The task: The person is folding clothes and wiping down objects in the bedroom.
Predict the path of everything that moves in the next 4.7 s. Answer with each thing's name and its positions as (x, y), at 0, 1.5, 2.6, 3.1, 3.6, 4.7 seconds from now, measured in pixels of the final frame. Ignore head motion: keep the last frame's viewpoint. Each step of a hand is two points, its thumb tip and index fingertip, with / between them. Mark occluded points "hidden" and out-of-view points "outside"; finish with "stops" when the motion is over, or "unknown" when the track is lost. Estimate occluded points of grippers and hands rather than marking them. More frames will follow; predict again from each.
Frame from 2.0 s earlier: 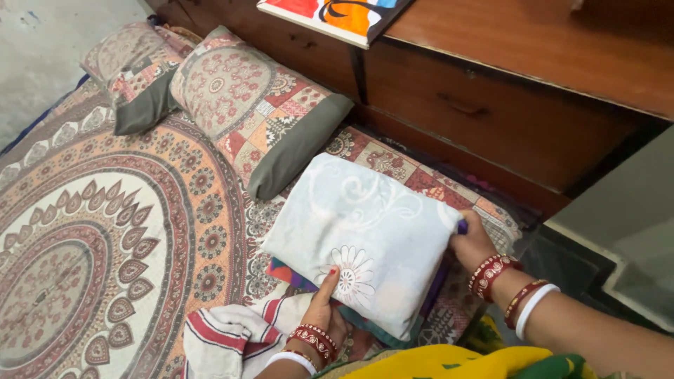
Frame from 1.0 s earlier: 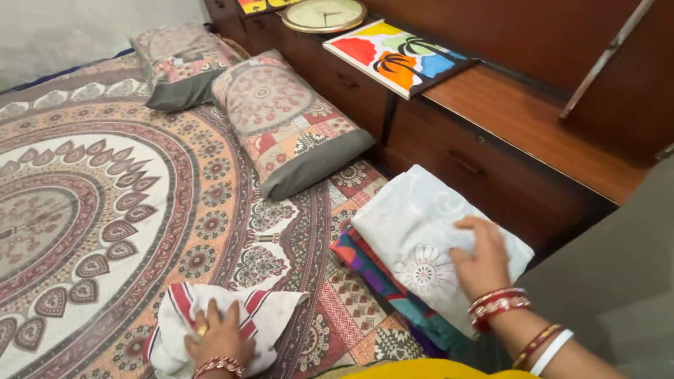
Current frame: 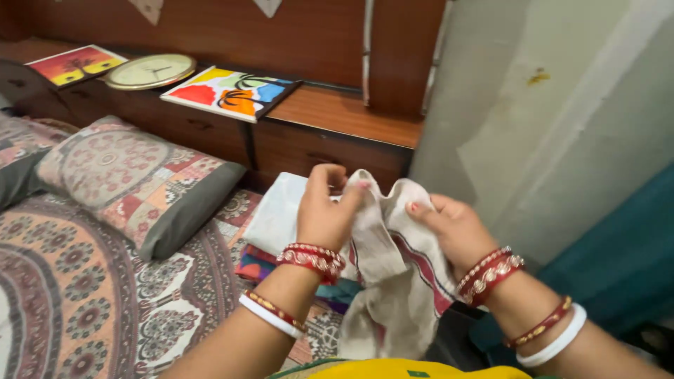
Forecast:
white cloth with red stripes: (392, 263) (348, 121) (304, 77) (304, 88) (303, 109) (345, 140)
left hand: (366, 189)/(352, 179) (320, 154)/(334, 158) (255, 158)/(245, 149) (244, 175)/(239, 166) (207, 173)/(206, 165) (232, 188)/(236, 184)
right hand: (410, 207)/(397, 207) (407, 105)/(392, 108) (293, 126)/(289, 94) (305, 133)/(303, 105) (317, 145)/(325, 113) (362, 168)/(364, 131)

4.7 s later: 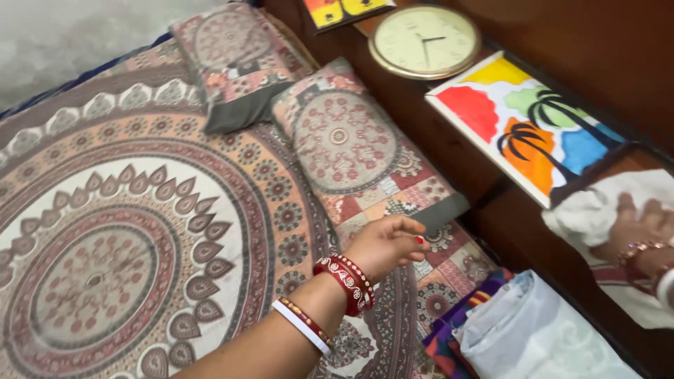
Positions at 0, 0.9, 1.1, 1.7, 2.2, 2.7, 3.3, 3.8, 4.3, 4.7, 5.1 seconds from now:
white cloth with red stripes: (611, 221) (591, 199) (580, 196) (567, 205) (600, 266) (564, 331) (570, 318) (556, 239) (567, 219) (554, 201) (409, 193)
colorful palm tree painting: (530, 126) (530, 126) (530, 126) (530, 126) (530, 126) (530, 126) (530, 126) (486, 90) (508, 100) (410, 196) (351, 192)
left hand: (418, 241)/(423, 230) (437, 170)/(433, 166) (439, 170)/(433, 167) (428, 149)/(405, 137) (418, 152)/(399, 139) (408, 173)/(406, 170) (420, 168)/(414, 156) (461, 127)/(462, 142) (452, 136)/(456, 138) (360, 201)/(363, 204) (350, 211)/(354, 201)
right hand: (593, 246)/(637, 195) (577, 236)/(595, 184) (581, 222)/(589, 197) (559, 212)/(562, 197) (567, 284)/(591, 242) (546, 332)/(570, 314) (595, 337)/(624, 332) (564, 210)/(586, 204) (601, 198)/(627, 180) (545, 171)/(550, 159) (407, 202)/(416, 167)

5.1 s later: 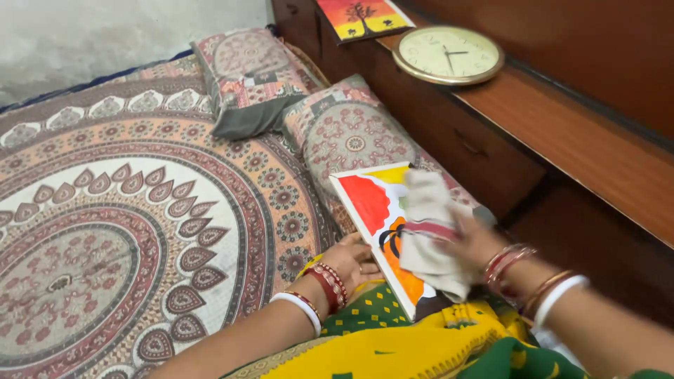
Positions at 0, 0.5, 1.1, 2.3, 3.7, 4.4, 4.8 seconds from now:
white cloth with red stripes: (437, 234) (438, 226) (420, 224) (391, 249) (396, 241) (421, 244) (423, 222)
colorful palm tree painting: (400, 237) (379, 235) (377, 226) (390, 204) (380, 218) (357, 221) (359, 228)
left hand: (372, 245)/(376, 235) (363, 254)/(370, 242) (367, 270)/(366, 243) (364, 255)/(377, 246) (353, 238)/(355, 229) (330, 232)/(343, 232) (336, 239)/(341, 221)
right hand: (435, 243)/(446, 206) (426, 253)/(437, 227) (409, 240)/(402, 213) (393, 293)/(370, 259) (396, 274)/(384, 234) (415, 271)/(411, 240) (411, 224)/(406, 197)

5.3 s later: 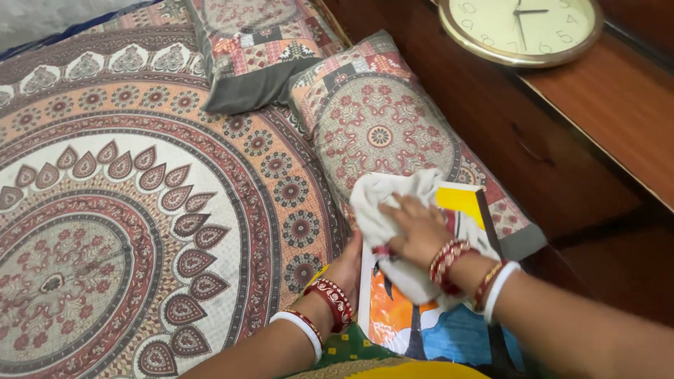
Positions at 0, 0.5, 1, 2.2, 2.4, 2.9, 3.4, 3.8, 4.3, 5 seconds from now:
white cloth with red stripes: (411, 232) (431, 250) (444, 261) (461, 239) (444, 257) (534, 258) (491, 264) (494, 251) (437, 265) (441, 225)
colorful palm tree painting: (437, 274) (437, 232) (440, 223) (413, 158) (421, 168) (408, 174) (374, 195) (400, 216) (430, 236) (416, 262)
left hand: (357, 228)/(387, 230) (381, 216)/(398, 217) (390, 219)/(396, 223) (365, 167)/(374, 163) (359, 168)/(377, 176) (333, 175)/(352, 179) (389, 176)/(412, 184) (356, 197)/(368, 208) (362, 202)/(375, 222) (339, 220)/(341, 243)
right hand: (393, 243)/(385, 204) (445, 289)/(421, 251) (452, 301)/(424, 263) (447, 266)/(444, 220) (423, 297)/(403, 250) (520, 204)/(507, 193) (470, 287)/(446, 237) (496, 228)/(489, 206) (413, 292)/(418, 247) (437, 210)/(437, 186)

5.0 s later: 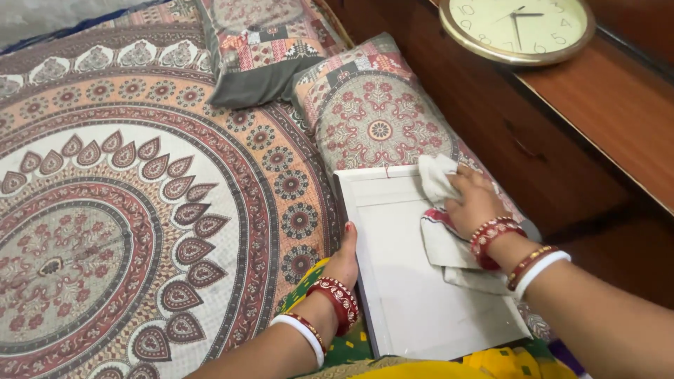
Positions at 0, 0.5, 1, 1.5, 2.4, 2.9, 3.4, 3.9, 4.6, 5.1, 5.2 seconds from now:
white cloth with red stripes: (451, 223) (386, 229) (412, 260) (446, 231) (456, 278) (436, 264) (426, 268) (431, 208) (434, 284) (520, 178) (505, 198)
colorful palm tree painting: (427, 261) (422, 264) (409, 246) (418, 260) (426, 233) (430, 232) (438, 242) (429, 241) (427, 216) (459, 204) (437, 194)
left hand: (348, 221)/(349, 243) (347, 226)/(374, 245) (346, 220)/(358, 239) (377, 236)/(358, 247) (375, 219)/(410, 239) (367, 229)/(398, 246) (370, 238)/(397, 245) (364, 231)/(380, 258) (369, 212)/(404, 235) (391, 185)/(382, 202) (381, 181)/(374, 197)
right hand: (446, 208)/(445, 183) (361, 228)/(353, 194) (398, 264)/(391, 226) (428, 226)/(437, 195) (447, 294)/(438, 252) (435, 281)/(420, 240) (411, 263)/(397, 226) (413, 202)/(413, 171) (460, 299)/(432, 280) (528, 163)/(515, 132) (516, 198)/(499, 166)

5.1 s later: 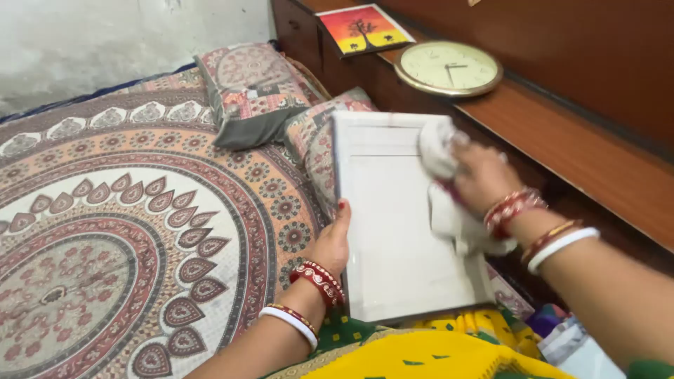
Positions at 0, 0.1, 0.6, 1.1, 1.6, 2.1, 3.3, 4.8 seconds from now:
white cloth with red stripes: (455, 189) (445, 208) (410, 272) (463, 255) (450, 291) (427, 278) (349, 251) (506, 267)
colorful palm tree painting: (405, 216) (386, 208) (366, 191) (398, 195) (372, 227) (381, 259) (389, 269) (485, 152)
left hand: (341, 200)/(339, 219) (332, 197)/(332, 215) (315, 186)/(335, 210) (359, 180)/(360, 184) (322, 224)/(328, 223) (334, 239)/(339, 245) (311, 247)/(342, 257) (367, 104)/(395, 127)
right hand: (459, 176)/(447, 149) (454, 207)/(438, 180) (413, 290)/(387, 260) (464, 201)/(468, 186) (476, 244)/(456, 254) (424, 259)/(437, 242) (334, 250)/(328, 220) (522, 229)/(504, 213)

